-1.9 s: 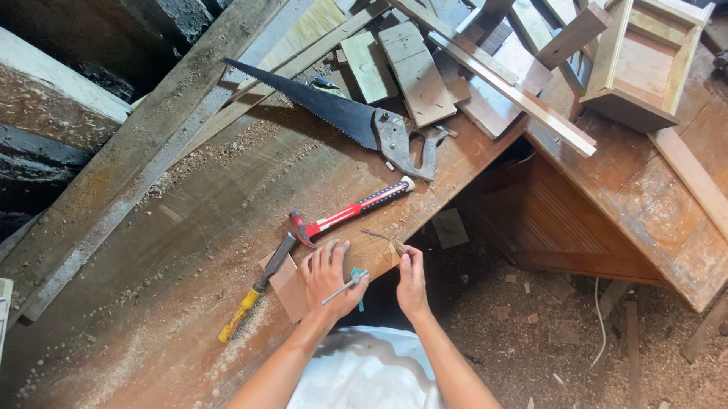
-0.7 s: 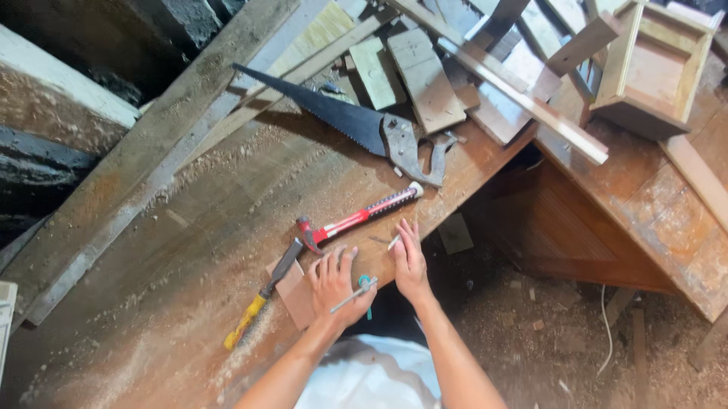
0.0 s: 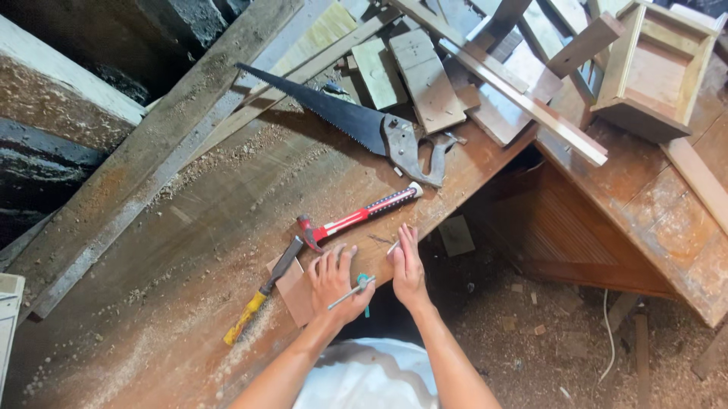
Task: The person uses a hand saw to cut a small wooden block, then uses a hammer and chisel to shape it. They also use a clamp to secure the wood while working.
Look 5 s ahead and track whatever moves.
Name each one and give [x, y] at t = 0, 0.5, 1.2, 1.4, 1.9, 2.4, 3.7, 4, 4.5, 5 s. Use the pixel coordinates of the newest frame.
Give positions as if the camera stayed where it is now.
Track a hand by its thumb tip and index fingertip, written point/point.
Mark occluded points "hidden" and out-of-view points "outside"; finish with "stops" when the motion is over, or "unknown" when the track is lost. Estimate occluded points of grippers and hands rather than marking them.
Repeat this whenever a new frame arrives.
folded maroon sandpaper: [394, 247] [393, 237] [394, 257] [393, 261] [394, 272] [422, 235] [389, 216] stops
left hand: [372, 283]/[353, 247] [372, 282]/[352, 246] [373, 284]/[354, 249] [373, 284]/[353, 251] [373, 282]/[354, 249] [373, 281]/[354, 251] [377, 286]/[357, 253] [392, 294]/[369, 262] [384, 278]/[348, 269] [376, 276]/[371, 286]
right hand: [399, 251]/[402, 230] [400, 245]/[402, 225] [401, 260]/[407, 235] [400, 261]/[410, 236] [376, 269]/[400, 244] [439, 210]/[418, 204] [393, 263]/[395, 233] [399, 224]/[400, 194] [457, 171]/[482, 144] [433, 166]/[452, 162]

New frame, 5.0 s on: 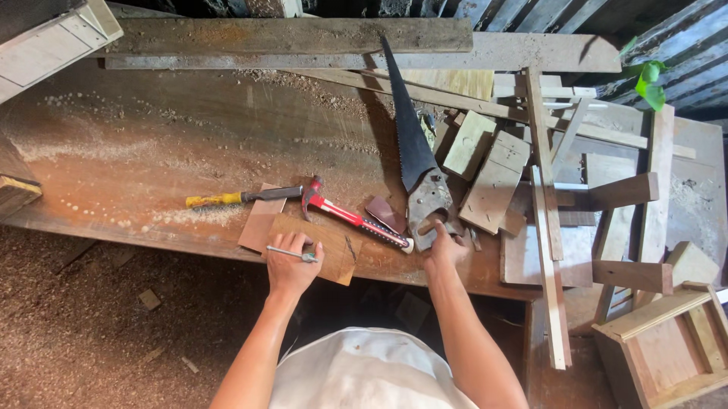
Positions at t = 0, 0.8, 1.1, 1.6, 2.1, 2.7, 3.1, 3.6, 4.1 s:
hand saw: [416, 159] [399, 156] [388, 156] [341, 253] [345, 265] [336, 258] [326, 249] [334, 274] [329, 267]
right hand: [438, 222]/[454, 235] [413, 216]/[441, 219] [397, 219]/[403, 218] [373, 329]/[377, 337] [369, 332]/[371, 339] [368, 330]/[373, 340] [360, 318]/[370, 333] [377, 354]/[390, 370] [373, 346]/[387, 364]

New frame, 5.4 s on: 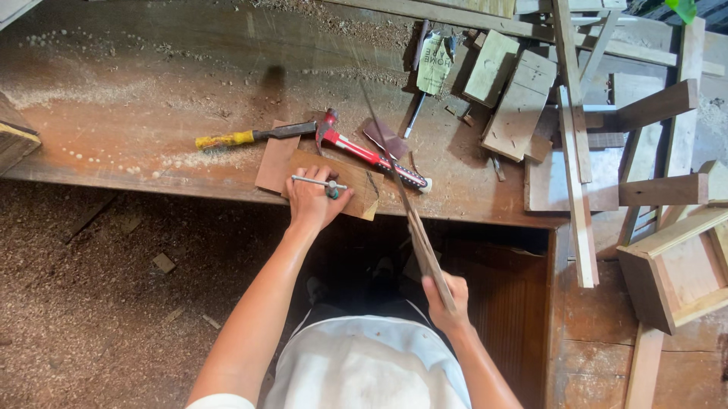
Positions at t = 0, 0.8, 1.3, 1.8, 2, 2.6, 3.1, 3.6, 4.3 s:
hand saw: [403, 195] [416, 109] [389, 116] [323, 142] [319, 123] [376, 179] [382, 220] [380, 222] [381, 214]
folded maroon sandpaper: [386, 137] [386, 137] [386, 137] [386, 137] [378, 124] [397, 93] stops
red claw hammer: [367, 156] [367, 156] [367, 156] [364, 149] [369, 136] [389, 105] stops
left hand: [351, 192]/[333, 179] [344, 193]/[331, 182] stops
right hand: [423, 277]/[429, 288] [406, 181]/[406, 181] [405, 197]/[404, 188] [388, 190]/[371, 178] [391, 179]/[382, 172] [412, 247]/[416, 257] [409, 294]/[416, 306] [405, 295]/[414, 308] [405, 283]/[414, 301]

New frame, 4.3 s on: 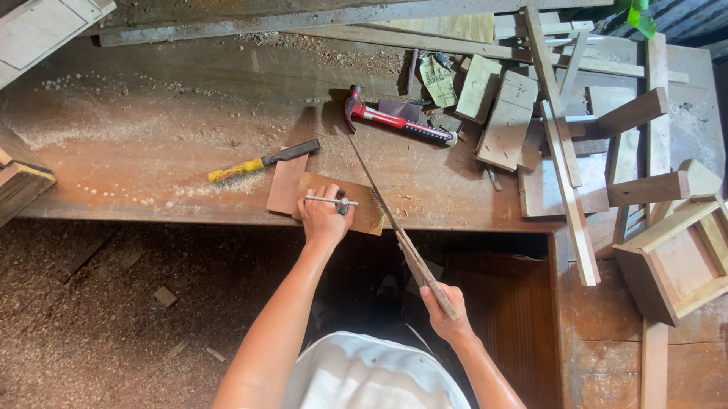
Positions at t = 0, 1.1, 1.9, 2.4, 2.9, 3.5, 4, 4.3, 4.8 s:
hand saw: [392, 223] [384, 203] [379, 200] [390, 215] [376, 190] [381, 203] [398, 228] [377, 189] [401, 229]
right hand: [422, 287]/[431, 305] [416, 269]/[421, 285] [406, 258]/[411, 273] [421, 279]/[423, 293] [402, 252]/[408, 266] [408, 260]/[414, 273] [426, 292]/[431, 309] [407, 248]/[415, 263] [433, 292]/[440, 309]

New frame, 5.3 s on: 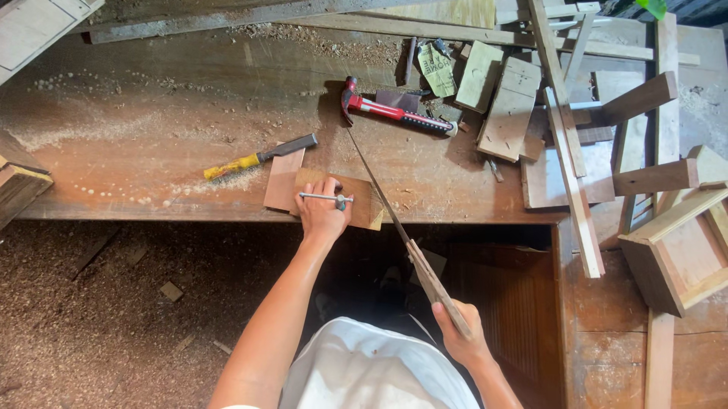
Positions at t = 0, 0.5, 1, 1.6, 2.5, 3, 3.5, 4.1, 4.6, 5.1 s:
hand saw: [403, 233] [417, 266] [403, 237] [408, 255] [426, 270] [428, 293] [427, 280] [422, 294] [431, 285] [423, 245]
left hand: [351, 198]/[339, 189] [353, 199]/[341, 190] [351, 212]/[341, 202] [365, 247]/[345, 233] [480, 387]/[449, 337] outside/[465, 357] outside/[467, 350] outside/[461, 353] [515, 408]/[468, 347] [383, 284]/[378, 278]
right hand: [436, 305]/[445, 325] [453, 343]/[459, 363] [435, 314]/[442, 334] [436, 333]/[444, 352] [438, 339]/[432, 344] [458, 361]/[452, 364] [457, 349]/[449, 349] [453, 359]/[447, 362] [459, 350]/[451, 350] [462, 319]/[465, 334]

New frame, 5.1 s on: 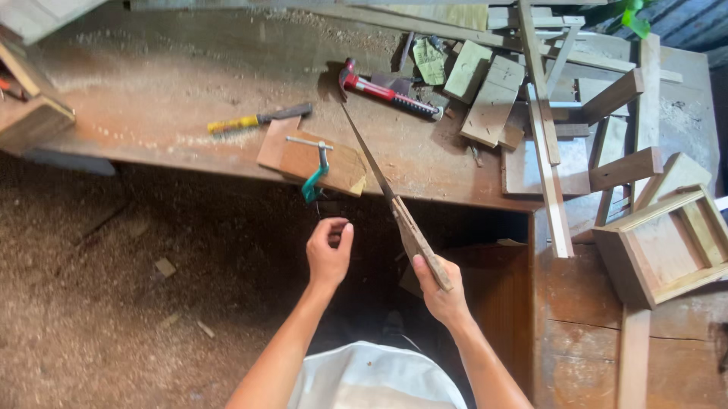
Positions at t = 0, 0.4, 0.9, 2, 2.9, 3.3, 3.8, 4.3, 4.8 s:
hand saw: [387, 191] [371, 166] [357, 145] [365, 155] [362, 155] [361, 157] [358, 152] [357, 151] [362, 156]
left hand: [349, 225]/[346, 222] [337, 162]/[320, 152] [340, 146]/[327, 168] stops
right hand: [416, 259]/[419, 276] [399, 217]/[404, 235] [382, 196]/[387, 213] [386, 218]/[392, 235] [386, 213]/[390, 236] [382, 214]/[387, 233] [381, 209]/[386, 226] [379, 206]/[383, 226] [386, 215]/[390, 233]

